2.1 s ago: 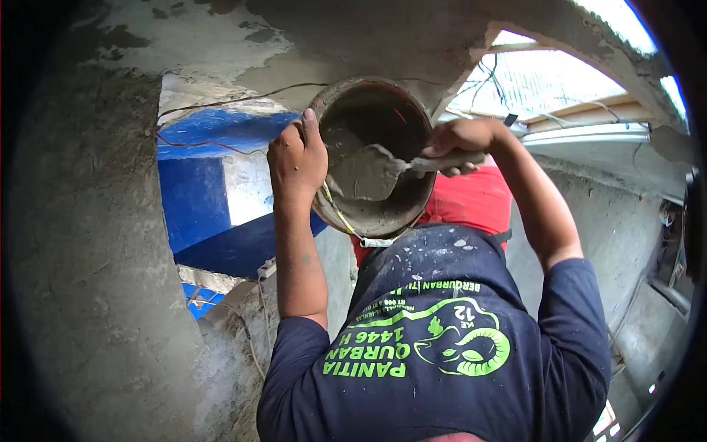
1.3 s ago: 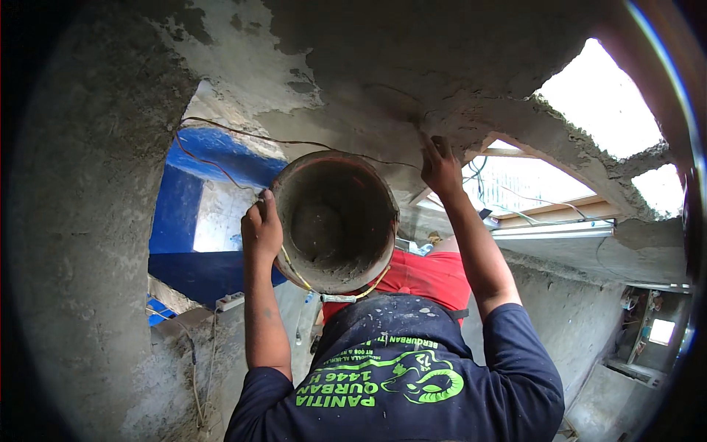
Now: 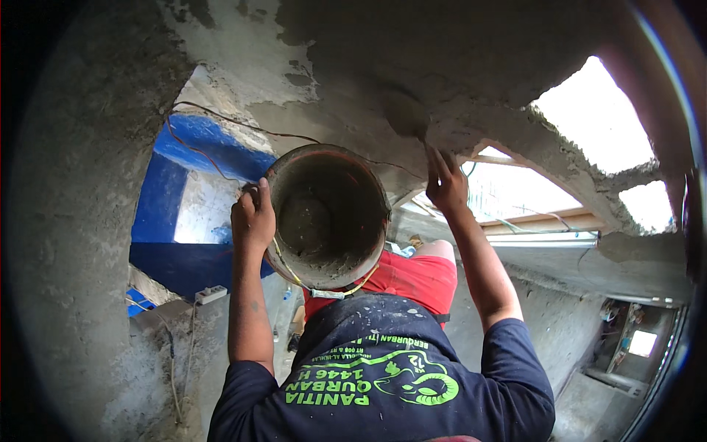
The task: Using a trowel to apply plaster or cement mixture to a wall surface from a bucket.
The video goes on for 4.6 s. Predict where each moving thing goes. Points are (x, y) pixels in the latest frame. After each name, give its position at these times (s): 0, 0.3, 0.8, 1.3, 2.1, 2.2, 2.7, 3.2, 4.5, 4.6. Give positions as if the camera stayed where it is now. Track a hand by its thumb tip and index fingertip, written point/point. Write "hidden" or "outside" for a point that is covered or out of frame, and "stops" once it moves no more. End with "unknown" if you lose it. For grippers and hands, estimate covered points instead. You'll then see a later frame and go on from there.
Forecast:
round cement-stained bucket: (326, 217) (327, 218) (321, 217) (332, 217) (351, 223) (357, 224) (353, 224) (343, 218) (313, 217) (312, 217)
pointed metal trowel: (412, 119) (388, 125) (462, 125) (423, 121) (389, 225) (375, 239) (345, 241) (374, 236) (322, 95) (322, 94)
left hand: (263, 181)/(265, 201) (266, 182)/(265, 200) (258, 184)/(261, 204) (272, 178)/(270, 200) (320, 168)/(304, 188) (327, 169)/(310, 189) (320, 170)/(304, 194) (303, 165)/(295, 190) (249, 196)/(251, 216) (249, 197)/(251, 216)
right hand: (433, 167)/(430, 146) (409, 157)/(395, 130) (468, 167)/(469, 148) (440, 160)/(433, 135) (437, 247)/(437, 232) (422, 247)/(416, 240) (366, 252)/(370, 254) (420, 242)/(406, 256) (359, 134)/(347, 104) (359, 136)/(343, 107)

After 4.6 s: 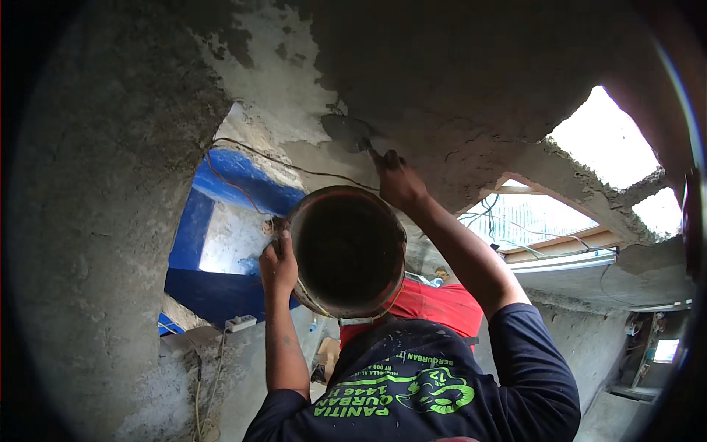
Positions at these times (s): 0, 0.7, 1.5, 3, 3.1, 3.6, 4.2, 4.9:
round cement-stained bucket: (346, 252) (341, 253) (343, 253) (358, 248) (364, 249) (382, 257) stops
pointed metal trowel: (353, 135) (365, 118) (364, 139) (456, 246) (457, 244) (420, 246) (477, 253) (429, 236)
left hand: (286, 232)/(286, 250) (280, 235)/(282, 250) (286, 232)/(286, 253) (310, 213)/(300, 235) (320, 209)/(309, 229) (350, 207)/(335, 222) (344, 211)/(330, 223) (352, 212)/(334, 227)
right hand: (389, 175)/(374, 148) (395, 176)/(385, 148) (400, 186)/(385, 157) (468, 278)/(453, 269) (469, 276)/(453, 268) (460, 260)/(455, 249) (504, 265)/(503, 266) (462, 242)/(458, 257)

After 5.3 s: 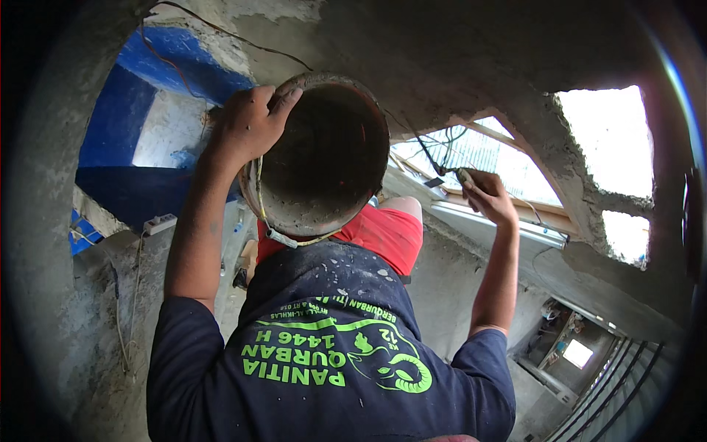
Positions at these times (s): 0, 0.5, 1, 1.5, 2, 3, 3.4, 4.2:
round cement-stained bucket: (317, 155) (333, 163) (333, 164) (327, 153) (295, 148) (268, 147) (284, 146) (312, 151)
pointed metal trowel: (429, 157) (391, 202) (380, 151) (373, 187) (350, 28) outside outside (410, 172)
left hand: (295, 92)/(271, 105) (322, 94)/(293, 110) (325, 96)/(295, 111) (312, 82)/(287, 102) (227, 110)/(225, 126) (201, 117)/(207, 132) (219, 113)/(220, 125) (280, 96)/(259, 112)
right hand: (462, 184)/(457, 177) (433, 209)/(434, 204) (415, 172)/(410, 166) (435, 187)/(427, 207) (383, 91)/(385, 61) (263, 29)/(279, 2) outside (427, 224)/(410, 210)

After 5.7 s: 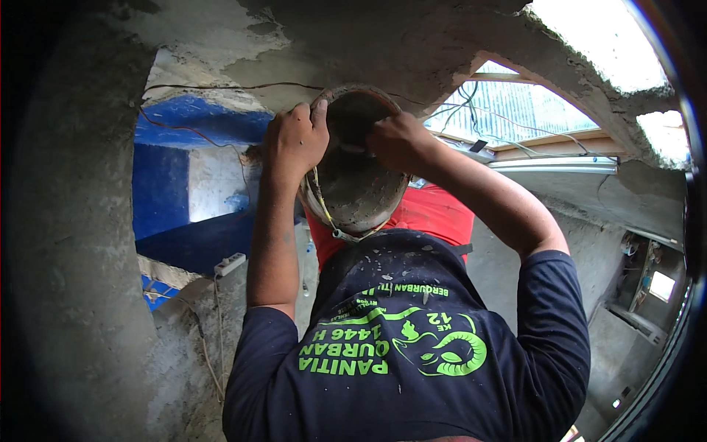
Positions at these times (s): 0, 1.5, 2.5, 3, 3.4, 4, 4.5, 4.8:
round cement-stained bucket: (356, 159) (326, 155) (330, 156) (332, 156) (324, 150) (320, 157) (321, 157) (327, 158)
pointed metal trowel: (356, 148) (377, 153) (377, 157) (372, 145) (276, 19) outside outside (187, 1)
left hand: (323, 102)/(308, 121) (270, 110)/(274, 135) (275, 109)/(278, 136) (281, 117)/(277, 124) (260, 119)/(267, 139) (255, 128)/(264, 147) (254, 130)/(264, 148) (263, 126)/(271, 147)
right hand: (384, 150)/(387, 152) (419, 185)/(416, 166) (418, 184)/(415, 169) (414, 177)/(410, 147) (321, 58)/(317, 25) (222, 3)/(234, 11) outside (203, 22)/(224, 18)

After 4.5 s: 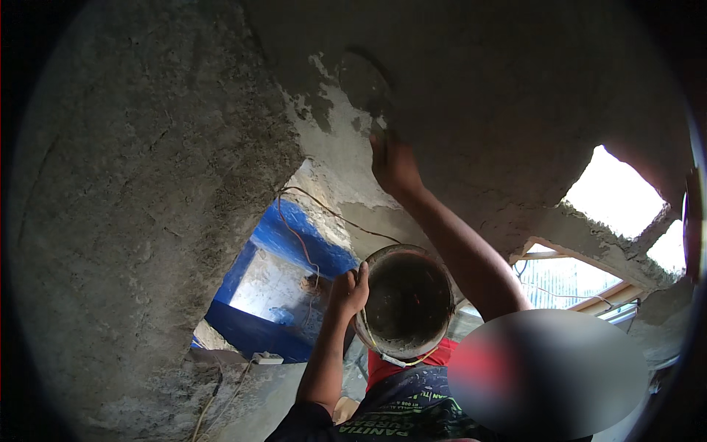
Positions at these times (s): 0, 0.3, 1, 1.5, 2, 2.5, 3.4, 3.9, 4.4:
round cement-stained bucket: (404, 302) (408, 304) (409, 304) (409, 303) (394, 310) (377, 304) (359, 311) (350, 314) (361, 310)
pointed metal trowel: (370, 94) (353, 138) (357, 150) (380, 135) (374, 140) (335, 177) (382, 124) (370, 162) (364, 175)
left hand: (366, 263)/(363, 280) (373, 263)/(367, 281) (374, 265)/(369, 282) (373, 264)/(367, 280) (359, 265)/(356, 282) (329, 278)/(331, 285) (307, 299)/(311, 310) (298, 305)/(306, 318) (307, 296)/(313, 310)
right hand: (375, 140)/(381, 144) (360, 164)/(371, 168) (374, 174)/(384, 179) (393, 172)/(406, 171) (357, 174)/(369, 175) (355, 206)/(362, 208) (362, 166)/(370, 163) (361, 195)/(370, 187) (381, 213)/(387, 211)

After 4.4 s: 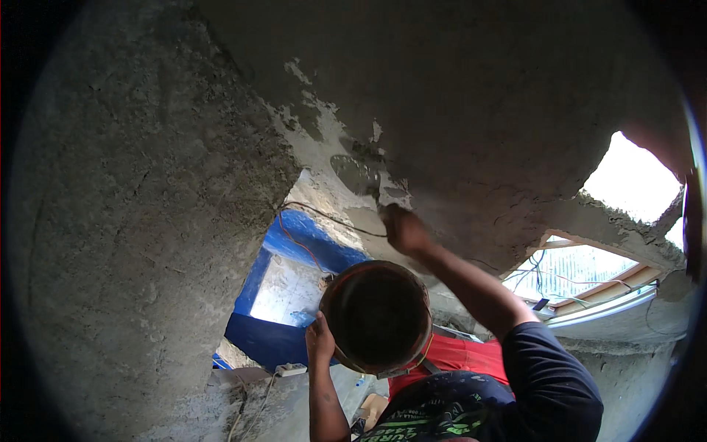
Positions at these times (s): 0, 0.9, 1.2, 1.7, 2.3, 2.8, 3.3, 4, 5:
round cement-stained bucket: (376, 318) (375, 315) (382, 310) (393, 308) (413, 307) (416, 305) (406, 306) stops
pointed metal trowel: (362, 179) (401, 172) (410, 149) (460, 244) (485, 272) (470, 275) (459, 267) (458, 271) (462, 295)
left hand: (318, 311)/(327, 322) (322, 308)/(329, 324) (325, 303)/(331, 314) (342, 288)/(339, 301) (370, 278)/(365, 286) (379, 271)/(369, 285) (361, 278)/(356, 291) (359, 308)/(349, 305) (369, 289)/(366, 281)
right hand: (385, 218)/(392, 214) (421, 206)/(427, 199) (417, 188)/(424, 182) (486, 273)/(485, 287) (515, 298)/(505, 317) (473, 322)/(481, 305) (461, 316)/(471, 309) (473, 319)/(480, 309) (480, 325)/(481, 312)

